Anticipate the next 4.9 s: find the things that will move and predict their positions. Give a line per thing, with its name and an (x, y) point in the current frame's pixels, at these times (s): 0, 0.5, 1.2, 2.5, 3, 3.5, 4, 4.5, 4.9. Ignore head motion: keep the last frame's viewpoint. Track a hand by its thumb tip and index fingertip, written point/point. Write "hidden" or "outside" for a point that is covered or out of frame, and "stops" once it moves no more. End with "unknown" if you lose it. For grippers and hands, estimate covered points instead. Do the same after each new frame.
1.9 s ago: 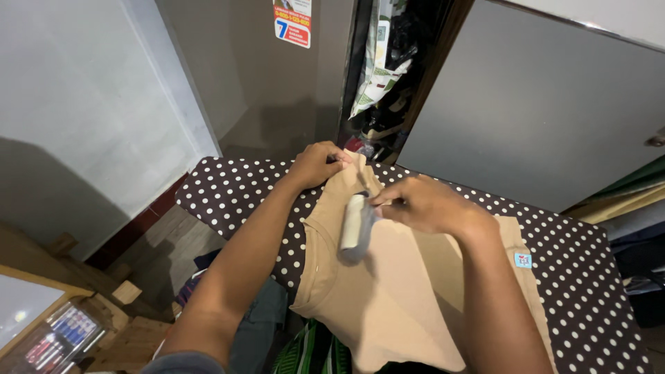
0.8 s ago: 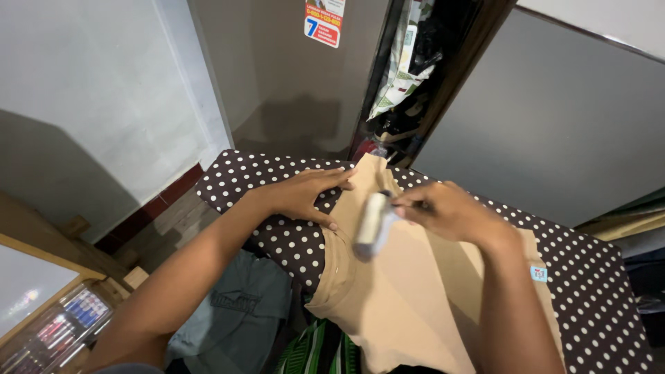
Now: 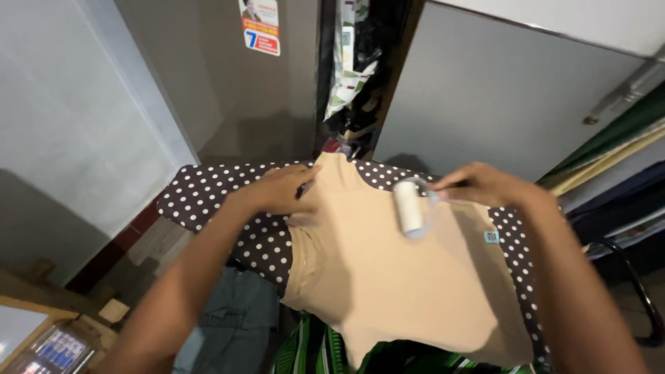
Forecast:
gray lint roller with white roll: (415, 208) (451, 202) (427, 200) (445, 192) (553, 203) (553, 198) (565, 215) stops
beige t-shirt: (395, 265) (395, 265) (395, 265) (395, 265) (395, 265) (404, 259) (436, 291) (455, 294) (524, 303)
left hand: (316, 207)/(317, 167) (328, 193)/(310, 163) (317, 179)/(302, 151) (319, 184)/(318, 156) (314, 190)/(287, 166) (314, 173)/(310, 173) (455, 188)/(427, 196) (446, 239)/(436, 182) (441, 251)/(434, 249)
right hand: (438, 199)/(428, 191) (477, 192)/(466, 186) (451, 189)/(440, 182) (472, 184)/(462, 176) (587, 213)/(584, 206) (565, 216)/(570, 209) (462, 224)/(506, 151) (487, 199)/(471, 179) outside

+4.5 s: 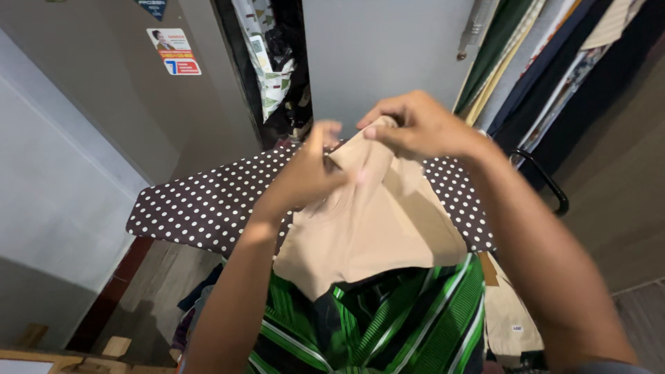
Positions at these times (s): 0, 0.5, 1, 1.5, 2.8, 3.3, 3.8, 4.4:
beige t-shirt: (366, 213) (426, 209) outside (610, 331) (513, 317) (513, 314) (522, 311) (521, 302)
left hand: (354, 174)/(340, 134) (348, 183)/(347, 185) (661, 179)/(654, 175) (570, 300)/(563, 292) (482, 272)/(481, 277) (483, 261)/(472, 264) (529, 302)/(526, 281) (400, 222)/(399, 218)
right hand: (369, 132)/(360, 123) (585, 145)/(550, 129) outside outside (544, 279)/(543, 272) (533, 259)/(541, 256) (527, 281)/(528, 271) (450, 210)/(447, 206)

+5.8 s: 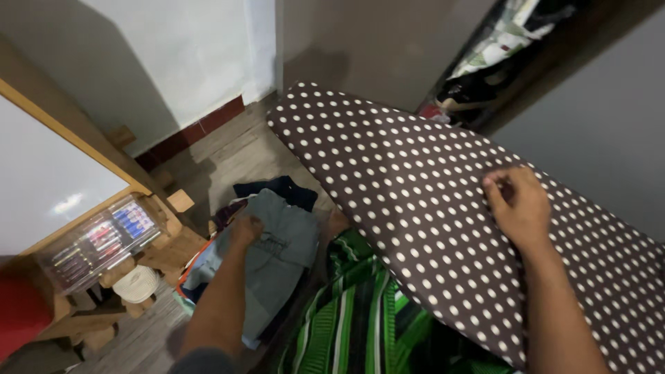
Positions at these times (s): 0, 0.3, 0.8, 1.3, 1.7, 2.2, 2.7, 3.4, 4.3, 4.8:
light blue-green t-shirt: (270, 255) (269, 255) (262, 255) (260, 254) (265, 252) (358, 183) (532, 308) (627, 327) (538, 282) (470, 249)
left hand: (263, 222)/(259, 218) (265, 228)/(258, 222) (266, 228)/(263, 229) (247, 204)/(250, 204) (228, 183)/(228, 178) (383, 172)/(377, 119) (660, 329)/outside (569, 227)/(562, 169) (461, 74)/(439, 95) (459, 141)/(463, 122)
right hand: (486, 180)/(492, 179) (506, 189)/(512, 193) (519, 204)/(523, 210) (514, 202)/(518, 206) (495, 193)/(500, 187) (480, 180)/(409, 193) (578, 245)/(556, 225) outside outside (593, 243)/(598, 225)

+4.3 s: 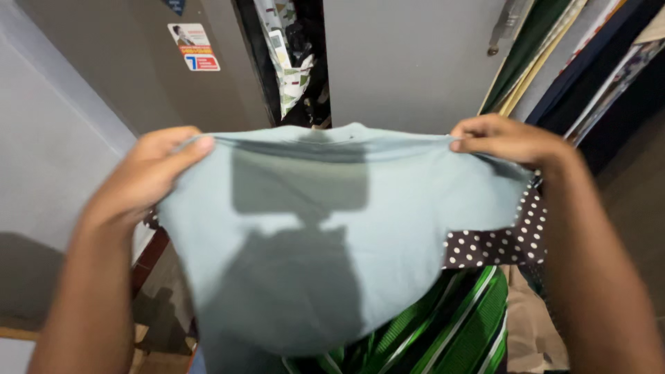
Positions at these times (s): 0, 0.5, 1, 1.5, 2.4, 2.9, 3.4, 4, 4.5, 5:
gray lint roller with white roll: (501, 160) (501, 160) (501, 160) (501, 160) (429, 161) (440, 174) (405, 171) (394, 169) (399, 169) (437, 168)
left hand: (201, 148)/(209, 161) (292, 169)/(288, 156) (404, 219)/(393, 171) (404, 227)/(392, 169) (367, 171)/(363, 165) (364, 168)/(357, 162) (363, 169)/(348, 165) (358, 170)/(347, 166) (360, 170)/(361, 155) (359, 167)/(357, 164)
right hand: (456, 148)/(460, 155) (400, 185)/(398, 172) (410, 200)/(427, 175) (427, 206)/(440, 177) (465, 153)/(456, 150) (466, 161)/(457, 163) (432, 163)/(423, 166) (418, 161)/(411, 161) (424, 159)/(417, 161) (457, 157)/(451, 158)

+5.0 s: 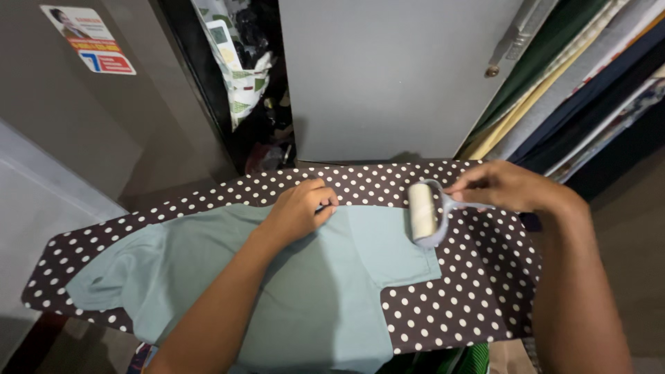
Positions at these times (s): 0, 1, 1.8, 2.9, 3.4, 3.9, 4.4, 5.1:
gray lint roller with white roll: (428, 211) (432, 210) (444, 210) (462, 216) (392, 259) (408, 253) (445, 249) (456, 250)
left hand: (333, 210)/(331, 206) (342, 213)/(346, 205) (362, 225)/(349, 197) (390, 284)/(369, 194) (378, 303)/(371, 196) (377, 301)/(370, 195) (363, 223)/(358, 192) (354, 216)/(355, 203)
right hand: (453, 199)/(444, 197) (458, 196)/(451, 196) (472, 197)/(462, 193) (495, 204)/(481, 201) (422, 246)/(409, 238) (438, 242)/(425, 237) (468, 237)/(456, 227) (481, 236)/(473, 229)

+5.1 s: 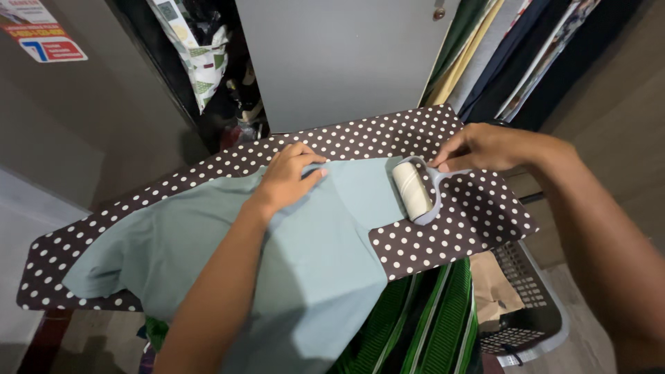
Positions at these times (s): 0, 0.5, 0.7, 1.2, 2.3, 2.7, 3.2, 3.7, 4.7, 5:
gray lint roller with white roll: (418, 189) (364, 201) (410, 191) (422, 185) (380, 206) (352, 166) (362, 180) (385, 209) (388, 219) (361, 179)
left hand: (322, 175)/(322, 163) (319, 168)/(317, 164) (319, 168)/(314, 163) (319, 167)/(311, 162) (315, 168)/(308, 167) (311, 169)/(307, 166) (312, 169)/(307, 167) (313, 172)/(308, 168) (309, 172)/(299, 172) (308, 174)/(299, 173)
right hand: (438, 173)/(432, 169) (388, 184)/(377, 181) (439, 175)/(428, 173) (459, 199)/(452, 176) (401, 224)/(402, 210) (367, 175)/(370, 168) (385, 198)/(385, 186) (408, 231)/(406, 215) (405, 244)/(406, 227) (375, 201)/(377, 190)

